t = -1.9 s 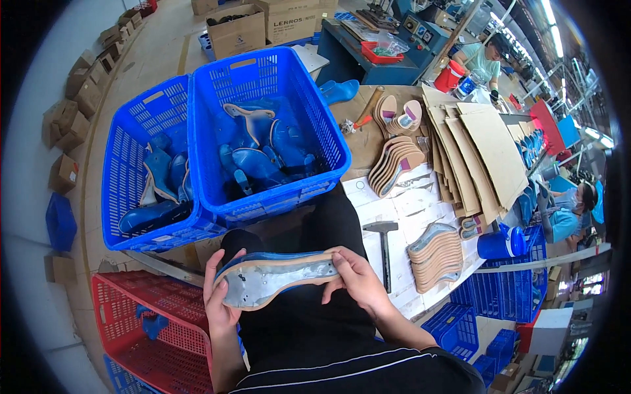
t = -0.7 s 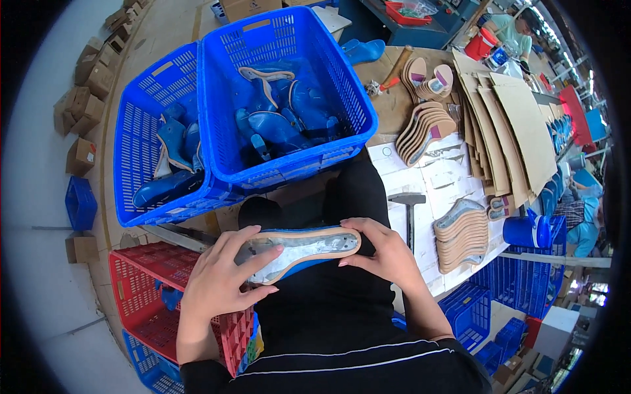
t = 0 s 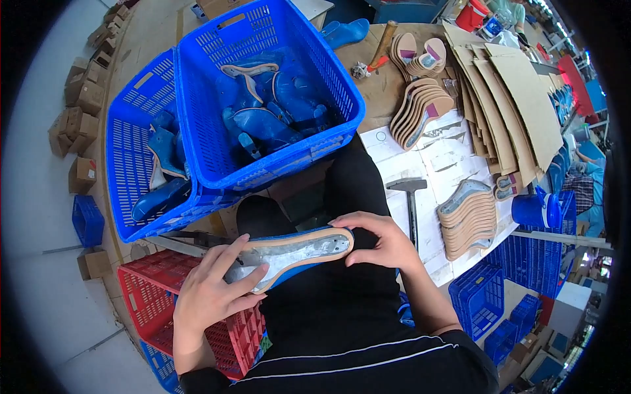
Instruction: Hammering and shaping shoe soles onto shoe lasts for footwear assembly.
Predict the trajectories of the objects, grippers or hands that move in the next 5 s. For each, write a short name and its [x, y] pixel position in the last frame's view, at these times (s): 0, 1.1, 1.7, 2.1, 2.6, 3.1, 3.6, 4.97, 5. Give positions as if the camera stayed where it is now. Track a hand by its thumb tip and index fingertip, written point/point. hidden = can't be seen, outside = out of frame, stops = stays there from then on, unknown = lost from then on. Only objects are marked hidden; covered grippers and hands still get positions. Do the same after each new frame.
black-headed hammer: [410, 204] [410, 204] [410, 204] [410, 204] [413, 199] [424, 219] [412, 250] [414, 223] [427, 230]
left hand: [261, 297]/[266, 270] [261, 299]/[272, 270] [255, 300]/[268, 273] [257, 300]/[272, 270] [260, 303]/[274, 276] [267, 309]/[276, 281] stops
right hand: [344, 263]/[336, 225] [359, 232]/[337, 210] [352, 238]/[338, 214] [376, 221]/[354, 201] [409, 210]/[422, 204] [412, 235]/[412, 237] [400, 275]/[406, 252] [395, 243]/[397, 237] [407, 246]/[405, 240]

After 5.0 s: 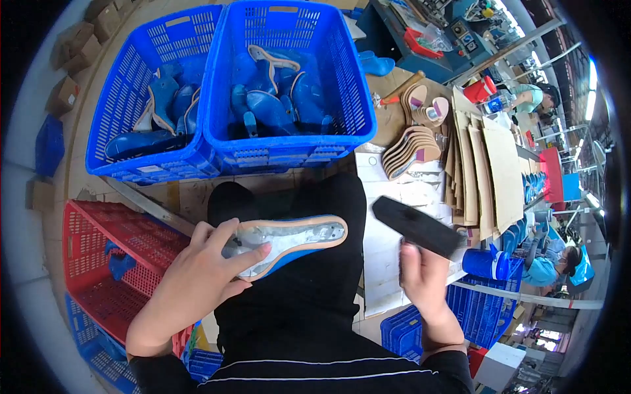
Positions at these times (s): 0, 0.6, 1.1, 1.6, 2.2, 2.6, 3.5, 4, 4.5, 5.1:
blue plastic shoe last: [284, 248] [285, 248] [283, 248] [285, 250] [284, 248] [286, 240] [275, 239] [277, 239] [276, 236] [299, 248]
tan insole with gray underside: [285, 239] [287, 237] [284, 237] [284, 238] [286, 235] [286, 225] [270, 228] [286, 231] [288, 215] [299, 232]
black-headed hammer: [418, 234] [386, 248] [363, 239] [429, 242] [373, 231] [426, 274] [391, 221] [406, 226] stops
left hand: [243, 284]/[264, 252] [244, 283]/[264, 253] [244, 283]/[266, 253] [244, 284]/[267, 254] [246, 286]/[268, 253] [241, 246]/[255, 204] [236, 248]/[208, 190] [259, 263]/[242, 201] [259, 223]/[236, 191] [250, 280]/[207, 224]
right hand: [400, 244]/[395, 242] [368, 258]/[372, 254] [364, 255]/[370, 248] [396, 252]/[390, 243] [366, 250]/[371, 242] [385, 270]/[392, 256] [387, 228]/[393, 224] [323, 254]/[333, 214] [312, 237]/[308, 205] [338, 245]/[337, 216]

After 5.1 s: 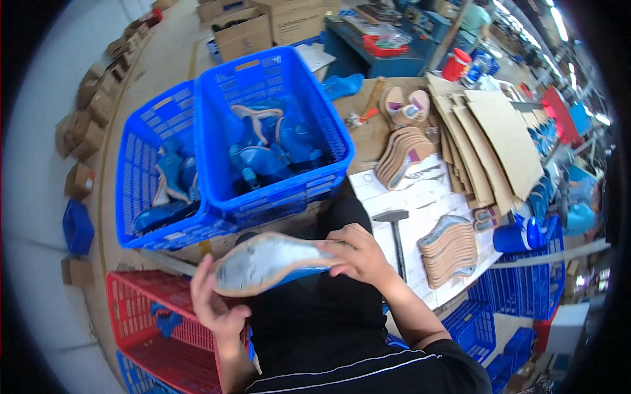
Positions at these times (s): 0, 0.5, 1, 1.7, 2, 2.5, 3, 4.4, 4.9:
blue plastic shoe last: [294, 275] [293, 265] [289, 263] [289, 260] [294, 269] [316, 292] [324, 285] [326, 276] [323, 277]
tan insole with gray underside: [276, 261] [428, 183] stops
black-headed hammer: [395, 232] [395, 232] [395, 232] [395, 232] [395, 232] [392, 228] [251, 289] [155, 301] [166, 297]
tan insole with gray underside and purple label: [410, 160] [410, 160] [412, 162] [343, 208] [429, 192] [424, 214] stops
left hand: [257, 307]/[216, 268] [276, 272]/[254, 244] [271, 267]/[254, 242] [268, 261]/[249, 233] [280, 277]/[255, 259] [332, 323]/[298, 276] [348, 344]/[349, 334] [353, 341]/[349, 331] [347, 343]/[345, 333]
right hand: [333, 266]/[326, 241] [415, 192]/[428, 190] [402, 178]/[410, 173] [407, 219]/[387, 216] [424, 218]/[430, 208] [396, 237]/[404, 230] [372, 257]/[377, 241] [330, 271]/[334, 248] [345, 266]/[349, 242]

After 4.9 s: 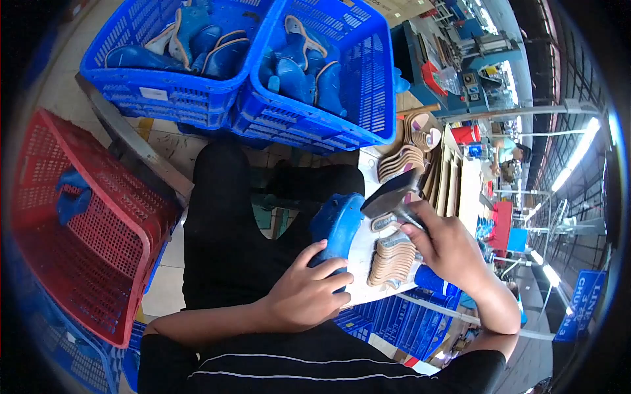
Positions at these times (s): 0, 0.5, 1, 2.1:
blue plastic shoe last: [335, 232] [315, 216] [326, 222] [328, 231]
black-headed hammer: [395, 200] [533, 219] [504, 211] [446, 141]
left hand: [338, 311]/[340, 300] [261, 238]/[319, 211] [299, 261]/[316, 207] [330, 300]/[319, 294]
right hand: [404, 233]/[412, 214] [415, 240]/[407, 237] [405, 233]/[402, 228] [419, 187]/[427, 165]

